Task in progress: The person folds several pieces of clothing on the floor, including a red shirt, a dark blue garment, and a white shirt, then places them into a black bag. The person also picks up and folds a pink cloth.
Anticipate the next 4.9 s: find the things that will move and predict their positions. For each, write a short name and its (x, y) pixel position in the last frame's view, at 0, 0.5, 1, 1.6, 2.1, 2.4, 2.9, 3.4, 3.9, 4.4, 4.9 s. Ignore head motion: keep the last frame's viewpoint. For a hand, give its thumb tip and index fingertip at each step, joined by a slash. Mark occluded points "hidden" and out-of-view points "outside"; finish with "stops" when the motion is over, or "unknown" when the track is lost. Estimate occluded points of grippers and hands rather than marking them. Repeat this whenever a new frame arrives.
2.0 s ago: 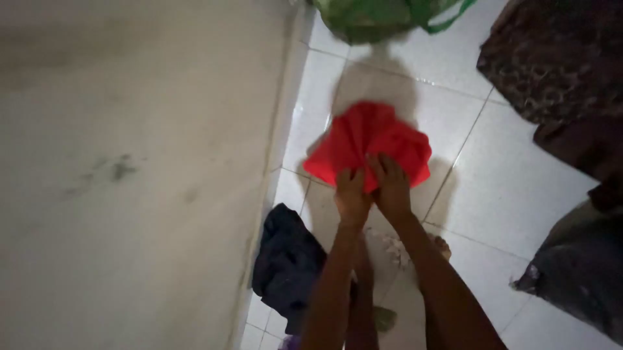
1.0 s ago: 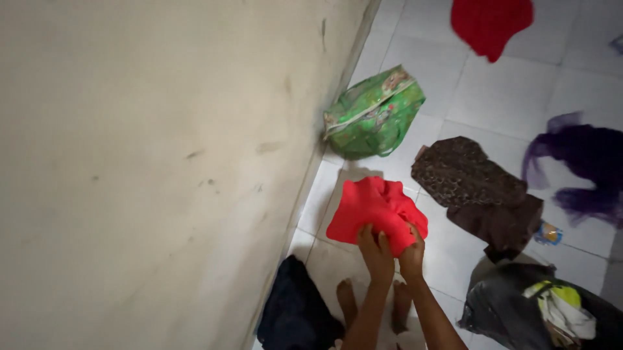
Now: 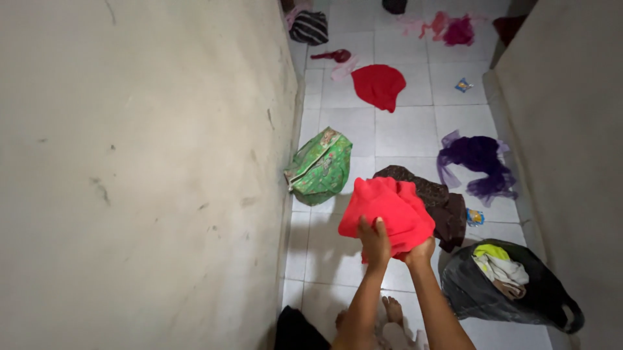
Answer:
red shirt: (386, 214) (395, 223) (408, 228) (407, 239) (413, 239) (413, 228) (418, 228) (423, 230) (425, 241) (426, 255) (427, 267)
left hand: (380, 219)/(362, 215) (390, 221)/(367, 220) (406, 216)/(375, 224) (400, 219)/(371, 236) (397, 237)/(387, 224) (396, 236)/(392, 224) (402, 244)/(396, 220) (404, 242)/(400, 219) (407, 250)/(418, 231) (413, 237)/(429, 222) (420, 230)/(427, 223)
right hand: (425, 222)/(417, 213) (435, 229)/(425, 218) (438, 231)/(429, 218) (429, 243)/(421, 229) (423, 251)/(418, 238) (425, 268)/(417, 239) (428, 239)/(439, 234) (422, 249)/(446, 224) (420, 262)/(448, 226) (430, 259)/(441, 223) (440, 250)/(446, 234)

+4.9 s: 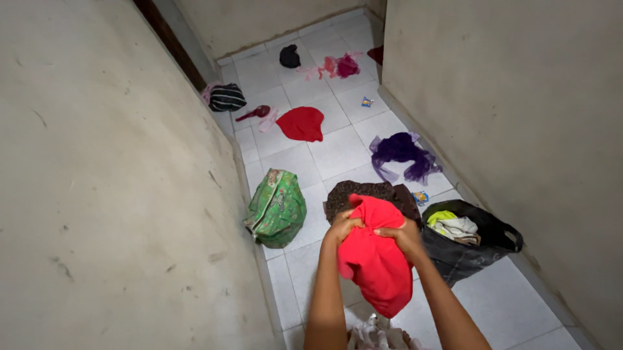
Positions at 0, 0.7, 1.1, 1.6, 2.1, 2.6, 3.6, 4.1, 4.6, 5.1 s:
red shirt: (377, 253) (379, 221) (378, 221) (380, 220) (380, 227) (383, 244) (400, 256) (414, 271) (415, 261) (412, 268)
left hand: (362, 224)/(366, 216) (359, 225)/(341, 235) (350, 220)/(372, 213) (376, 220)/(369, 209) (370, 229)/(363, 215) (366, 247)/(370, 225) (393, 242)/(381, 227) (410, 245)/(403, 238) (419, 223)/(413, 221) (417, 219)/(411, 226)
right hand: (377, 231)/(379, 218) (395, 205)/(396, 205) (395, 211)/(389, 211) (394, 215)/(390, 220) (410, 220)/(415, 192) (409, 231)/(398, 225) (421, 245)/(420, 233) (439, 251)/(434, 243) (442, 237)/(437, 237) (438, 237)/(431, 240)

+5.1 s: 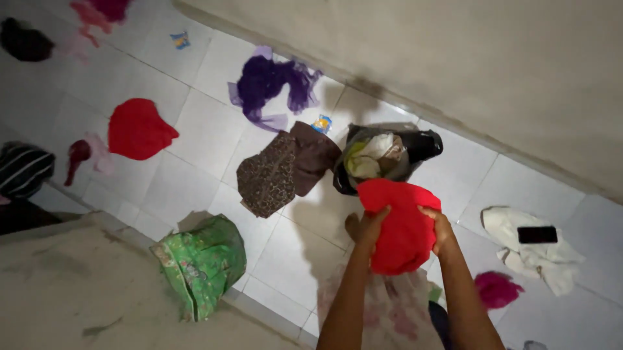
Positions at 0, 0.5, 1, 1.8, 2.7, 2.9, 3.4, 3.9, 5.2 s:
red shirt: (400, 224) (399, 202) (381, 175) (377, 171) (361, 182) stops
left hand: (389, 205)/(380, 203) (383, 184)/(383, 187) (364, 163)/(371, 165) (356, 173)/(360, 169) (374, 197)/(371, 178) (374, 196)/(373, 176) (379, 196)/(374, 177) (359, 203)/(349, 184) (278, 248)/(254, 241)
right hand: (421, 206)/(412, 205) (420, 181)/(416, 181) (396, 153)/(401, 152) (399, 150)/(400, 154) (379, 193)/(382, 177) (379, 192)/(381, 175) (379, 201)/(383, 177) (363, 206)/(356, 186) (281, 259)/(260, 246)

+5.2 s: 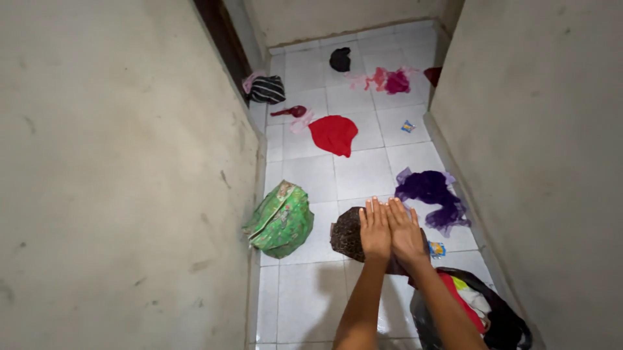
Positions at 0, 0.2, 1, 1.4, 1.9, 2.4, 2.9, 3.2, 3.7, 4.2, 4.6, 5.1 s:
left hand: (385, 225)/(381, 202) (368, 224)/(363, 201) (329, 226)/(319, 207) (310, 220)/(296, 203) (266, 243)/(245, 232) (233, 297)/(208, 296) outside outside outside outside outside outside
right hand: (387, 227)/(387, 204) (372, 226)/(369, 203) (330, 227)/(323, 206) (310, 223)/(300, 201) (264, 243)/(247, 227) (228, 297)/(207, 291) outside outside outside outside outside outside

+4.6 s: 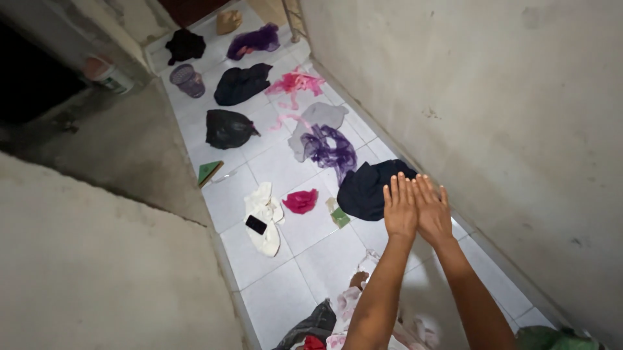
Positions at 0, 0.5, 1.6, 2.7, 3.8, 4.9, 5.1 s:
left hand: (411, 200)/(408, 177) (396, 193)/(390, 172) (350, 180)/(343, 163) (366, 171)/(360, 154) (335, 166)/(341, 150) (322, 187)/(333, 170) (321, 192)/(333, 180)
right hand: (412, 203)/(414, 179) (398, 196)/(397, 172) (350, 182)/(347, 161) (366, 175)/(367, 154) (333, 168)/(342, 150) (323, 191)/(337, 175) (320, 191)/(336, 180)

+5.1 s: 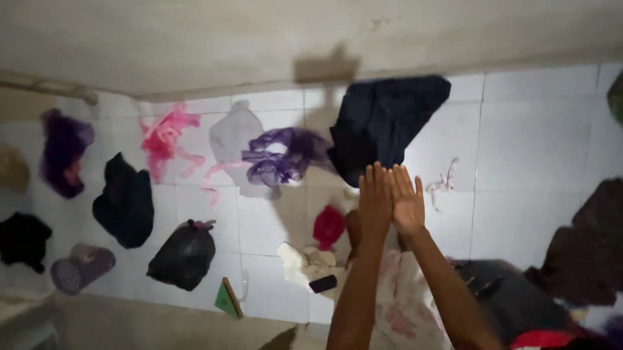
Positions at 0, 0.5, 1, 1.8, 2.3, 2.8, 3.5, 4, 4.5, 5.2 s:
dark blue garment: (383, 121) (383, 121) (383, 121) (361, 143) (382, 117) (440, 113) (558, 185) outside outside outside
left hand: (387, 191)/(384, 168) (375, 178)/(375, 161) (373, 152)/(379, 136) (370, 152)/(366, 146) (392, 169)/(391, 151) (428, 161)/(428, 151) (487, 213)/(495, 190) (611, 272)/(620, 227) (599, 261)/outside (607, 251)/(612, 224)
right hand: (390, 195)/(390, 168) (373, 181)/(380, 161) (376, 154)/(386, 140) (373, 145)/(397, 141) (394, 147)/(394, 147) (441, 159)/(440, 159) (495, 188)/(494, 187) (610, 201)/(589, 195) outside/(610, 225) (593, 271)/(610, 262)

